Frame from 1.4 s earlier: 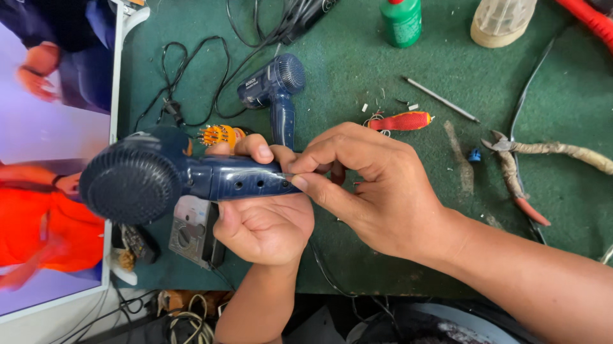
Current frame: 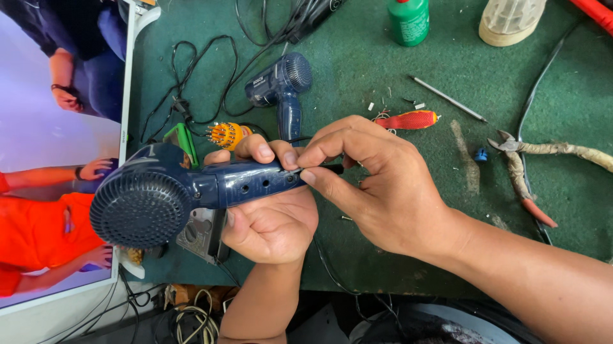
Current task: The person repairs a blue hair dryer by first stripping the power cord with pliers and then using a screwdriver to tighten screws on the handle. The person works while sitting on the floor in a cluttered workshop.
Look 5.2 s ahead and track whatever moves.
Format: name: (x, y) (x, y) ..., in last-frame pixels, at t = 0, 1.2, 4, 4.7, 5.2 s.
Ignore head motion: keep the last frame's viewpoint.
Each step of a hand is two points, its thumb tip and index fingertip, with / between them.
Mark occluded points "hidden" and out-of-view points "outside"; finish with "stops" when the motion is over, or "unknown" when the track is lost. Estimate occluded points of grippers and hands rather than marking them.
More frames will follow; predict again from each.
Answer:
dark blue hair dryer: (187, 189) (190, 186) hidden (215, 170) (227, 164)
small metal screw: (295, 172) (291, 175) hidden (300, 201) (305, 193)
left hand: (232, 215)/(230, 168) (235, 213)/(231, 163) (374, 111)/(363, 101) (234, 204)/(262, 161) (244, 198)/(276, 157)

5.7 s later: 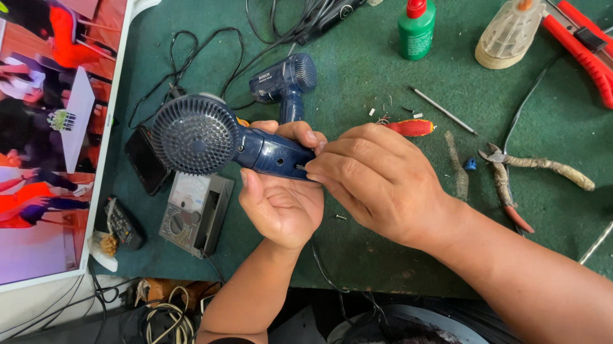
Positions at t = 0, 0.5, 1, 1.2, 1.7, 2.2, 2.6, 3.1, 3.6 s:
dark blue hair dryer: (230, 143) (239, 144) (247, 143) (252, 141) (262, 149) (283, 108) (292, 101) (287, 94) (311, 85)
left hand: (246, 178)/(276, 138) (252, 179)/(281, 138) (262, 179)/(288, 137) (267, 180)/(294, 137) (294, 191)/(321, 152) (275, 145)/(317, 124) (295, 152)/(319, 126) (319, 155)/(313, 114) (333, 147)/(316, 108)
right hand: (322, 180)/(314, 169) (327, 180)/(311, 172) (326, 179)/(312, 171) (322, 179)/(314, 173) (326, 175)/(323, 176) (325, 168)/(325, 159) (329, 170)/(337, 150) (340, 157)/(345, 149) (343, 154)/(349, 138)

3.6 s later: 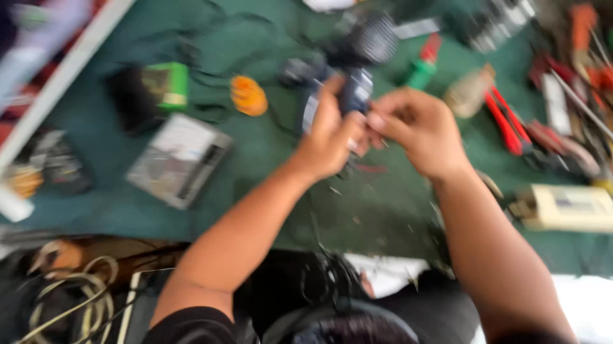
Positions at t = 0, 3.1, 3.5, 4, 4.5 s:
dark blue hair dryer: (362, 62) hidden (231, 3) stops
dark blue hair dryer: (306, 81) (306, 81) (292, 56) (329, 68) (338, 73)
red-handled screwdriver: hidden (389, 117) (392, 71) (397, 75) (390, 96)
left hand: (357, 119)/(351, 86) (298, 39)/(284, 52) (315, 89)/(293, 91) (315, 79)/(343, 102) (322, 88)/(331, 101)
right hand: (371, 122)/(375, 113) (394, 126)/(395, 114) (399, 84)/(402, 65) (413, 80)/(437, 58) (398, 116)/(436, 104)

